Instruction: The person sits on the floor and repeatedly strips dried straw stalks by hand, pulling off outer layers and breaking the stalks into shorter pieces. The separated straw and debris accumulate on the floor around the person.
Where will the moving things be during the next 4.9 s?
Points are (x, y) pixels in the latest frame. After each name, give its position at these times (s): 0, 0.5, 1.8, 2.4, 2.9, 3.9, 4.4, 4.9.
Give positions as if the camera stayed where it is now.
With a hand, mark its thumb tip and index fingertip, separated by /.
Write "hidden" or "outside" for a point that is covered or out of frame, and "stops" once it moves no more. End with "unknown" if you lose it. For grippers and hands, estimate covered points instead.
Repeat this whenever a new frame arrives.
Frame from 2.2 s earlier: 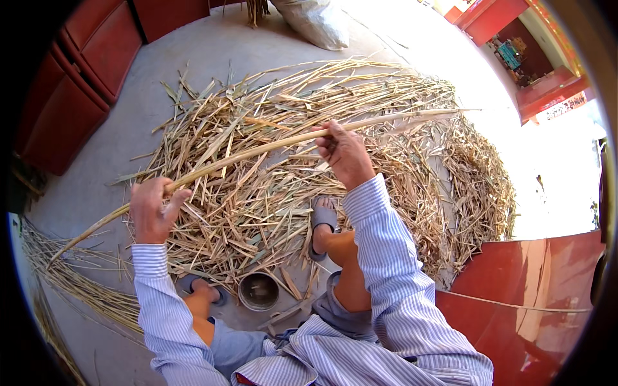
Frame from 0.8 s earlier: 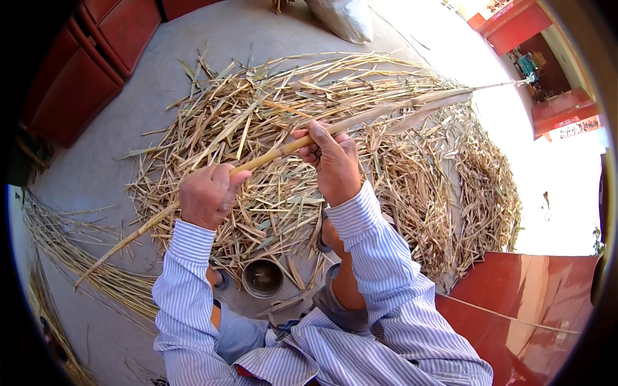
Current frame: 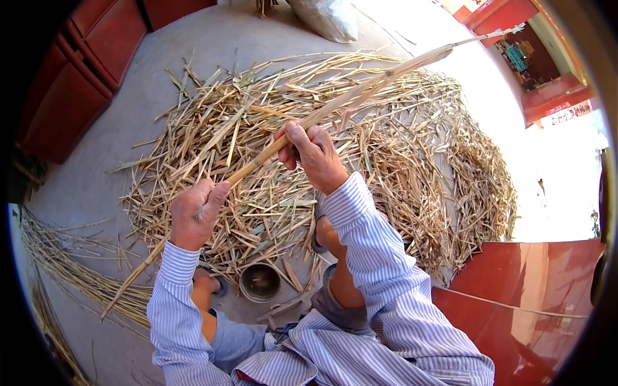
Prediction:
long dried straw stalk: (270, 152) (258, 156) (257, 157) (246, 155) (247, 150) (266, 144) (275, 150) (274, 146)
left hand: (227, 186)/(210, 205) (217, 183)/(208, 213) (227, 181)/(206, 191) (201, 176)/(193, 198) (206, 172)/(208, 203) (185, 182)/(161, 189) (228, 176)/(205, 191) (230, 175)/(207, 188)
right hand: (291, 122)/(277, 142) (284, 128)/(271, 130) (281, 147)/(272, 147) (273, 141)/(258, 136) (277, 133)/(268, 128) (358, 109)/(348, 118) (315, 122)/(305, 127) (328, 116)/(318, 117)

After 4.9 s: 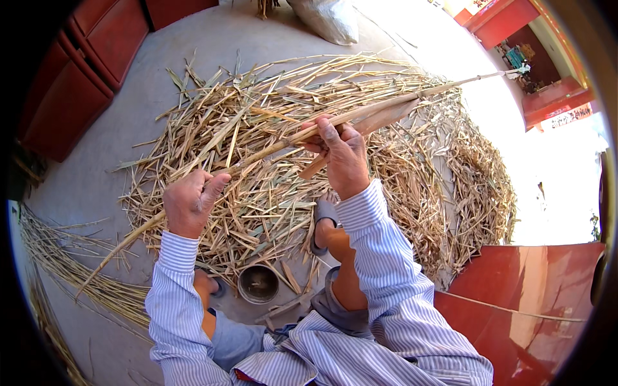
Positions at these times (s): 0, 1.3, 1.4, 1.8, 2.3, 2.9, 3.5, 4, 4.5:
long dried straw stalk: (272, 149) (277, 149) (279, 153) (281, 158) (277, 140) (269, 149) (273, 150) (266, 153) (275, 147)
left hand: (228, 177)/(205, 190) (229, 184)/(207, 196) (225, 188)/(209, 208) (227, 193)/(210, 215) (199, 187)/(176, 194) (219, 175)/(205, 176) (222, 178)/(209, 180) (227, 173)/(217, 168) (229, 168)/(219, 161)
right hand: (327, 119)/(317, 119) (319, 133)/(315, 120) (317, 131)/(314, 120) (317, 130)/(310, 126) (379, 108)/(372, 109) (331, 122)/(325, 136) (361, 116)/(351, 121) (353, 115)/(340, 124) (353, 115)/(343, 130)

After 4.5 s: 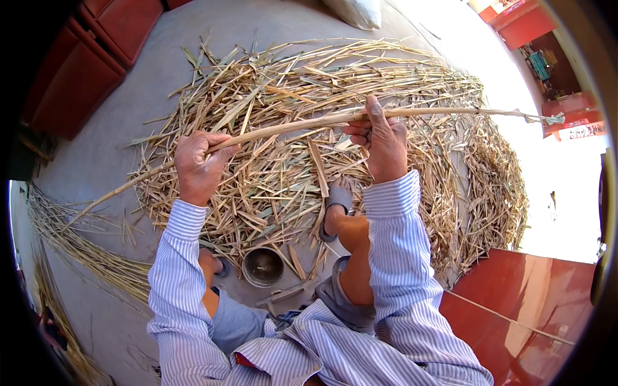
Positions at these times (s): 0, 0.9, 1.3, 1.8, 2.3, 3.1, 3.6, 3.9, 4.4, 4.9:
long dried straw stalk: (288, 127) (284, 126) (294, 115) (287, 115) (288, 124) (286, 113) (289, 129) (292, 124) (275, 125) (280, 126)
left hand: (237, 147)/(227, 139) (244, 148)/(237, 135) (216, 141)/(207, 133) (240, 133)/(229, 128) (250, 136)/(241, 136) (242, 130)/(226, 123) (278, 138)/(268, 128) (173, 98)/(174, 106) (244, 143)/(237, 124) (250, 136)/(245, 129)
right hand: (373, 98)/(361, 114) (344, 103)/(333, 102) (371, 102)/(363, 99) (343, 109)/(335, 105) (336, 118)/(331, 101) (346, 117)/(338, 110) (321, 121)/(315, 116) (346, 114)/(342, 111) (355, 111)/(350, 107) (361, 112)/(354, 109)

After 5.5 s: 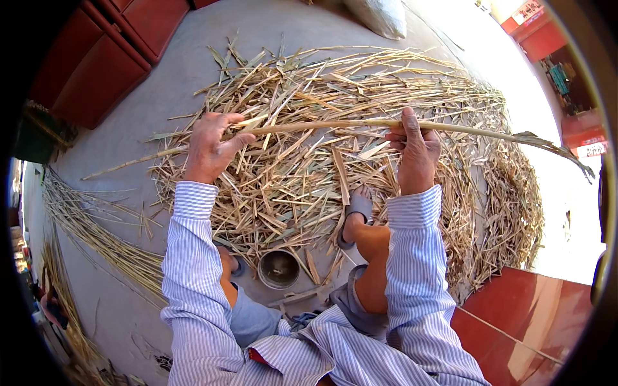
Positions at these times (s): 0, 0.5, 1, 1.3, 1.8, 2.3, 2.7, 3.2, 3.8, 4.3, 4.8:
long dried straw stalk: (309, 125) (309, 130) (312, 124) (302, 124) (304, 124) (309, 127) (299, 126) (295, 133) (292, 129) (309, 119) (252, 122)
left hand: (250, 135)/(235, 117) (222, 111)/(221, 110) (264, 134)/(248, 120) (281, 128)/(254, 102) (280, 132)/(261, 128) (282, 133)/(265, 134) (257, 131)/(242, 135) (270, 151)/(260, 129) (242, 121)/(223, 109) (231, 138)/(224, 129) (247, 131)/(237, 127)
right hand: (408, 111)/(399, 122) (418, 113)/(409, 124) (395, 122)/(388, 107) (326, 129)/(325, 114) (324, 127)/(319, 118) (330, 130)/(329, 121) (337, 123)/(334, 113) (374, 123)/(368, 118) (369, 117)/(361, 116) (383, 110)/(377, 111) (395, 118)/(388, 105)

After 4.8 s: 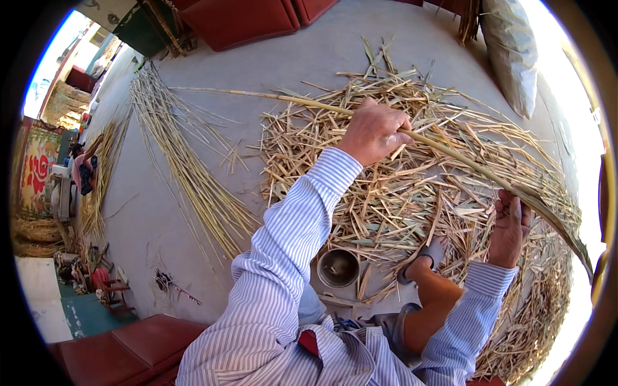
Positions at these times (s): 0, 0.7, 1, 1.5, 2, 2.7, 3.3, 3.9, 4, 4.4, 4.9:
long dried straw stalk: (417, 138) (448, 172) (436, 161) (448, 166) (467, 174) (456, 166) (461, 173) (473, 179) (475, 181) (462, 195) (459, 169)
left hand: (412, 143)/(405, 134) (435, 146)/(429, 139) (369, 85)/(360, 84) (426, 165)/(424, 151) (421, 156)/(418, 144) (430, 160)/(423, 145) (428, 161)/(420, 151) (426, 158)/(415, 150) (424, 157)/(412, 151) (408, 153)/(390, 151) (422, 161)/(415, 144)
right hand: (518, 199)/(516, 186) (489, 187)/(481, 180) (504, 196)/(498, 191) (515, 199)/(509, 199) (523, 199)/(515, 196) (478, 180)/(473, 170) (490, 191)/(490, 185) (490, 192)/(490, 184) (490, 193)/(490, 185) (482, 185)/(480, 180) (523, 202)/(516, 195)

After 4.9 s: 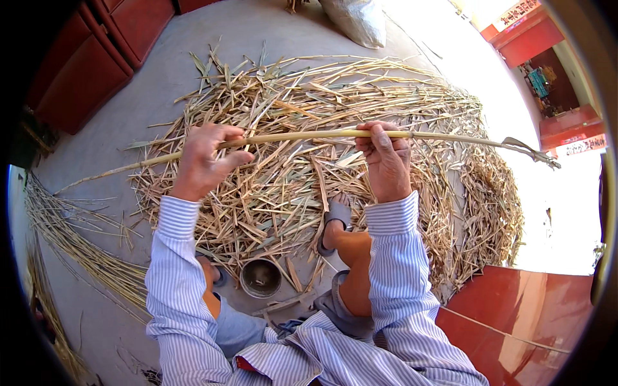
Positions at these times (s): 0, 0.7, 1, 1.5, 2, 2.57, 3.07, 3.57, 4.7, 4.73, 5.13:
long dried straw stalk: (288, 136) (303, 136) (298, 136) (283, 131) (202, 149) (252, 131) (238, 145) (251, 149) (270, 146) (270, 147) (276, 145)
left hand: (249, 150)/(236, 138) (205, 116)/(202, 117) (252, 140)/(241, 131) (224, 150)/(217, 140) (234, 150)/(224, 144) (252, 260)/(246, 252) (262, 292)/(264, 285) (260, 201)/(260, 195) (208, 131)/(196, 118) (214, 130)/(201, 115) (249, 154)/(245, 148)
right hand: (382, 127)/(371, 124) (368, 129)/(358, 127) (363, 130)/(353, 127) (375, 125)/(370, 121) (358, 129)/(346, 125) (358, 121)/(350, 113) (357, 135)/(346, 132) (332, 135)/(331, 125) (375, 135)/(371, 121) (375, 135)/(371, 121) (376, 136)/(375, 119)

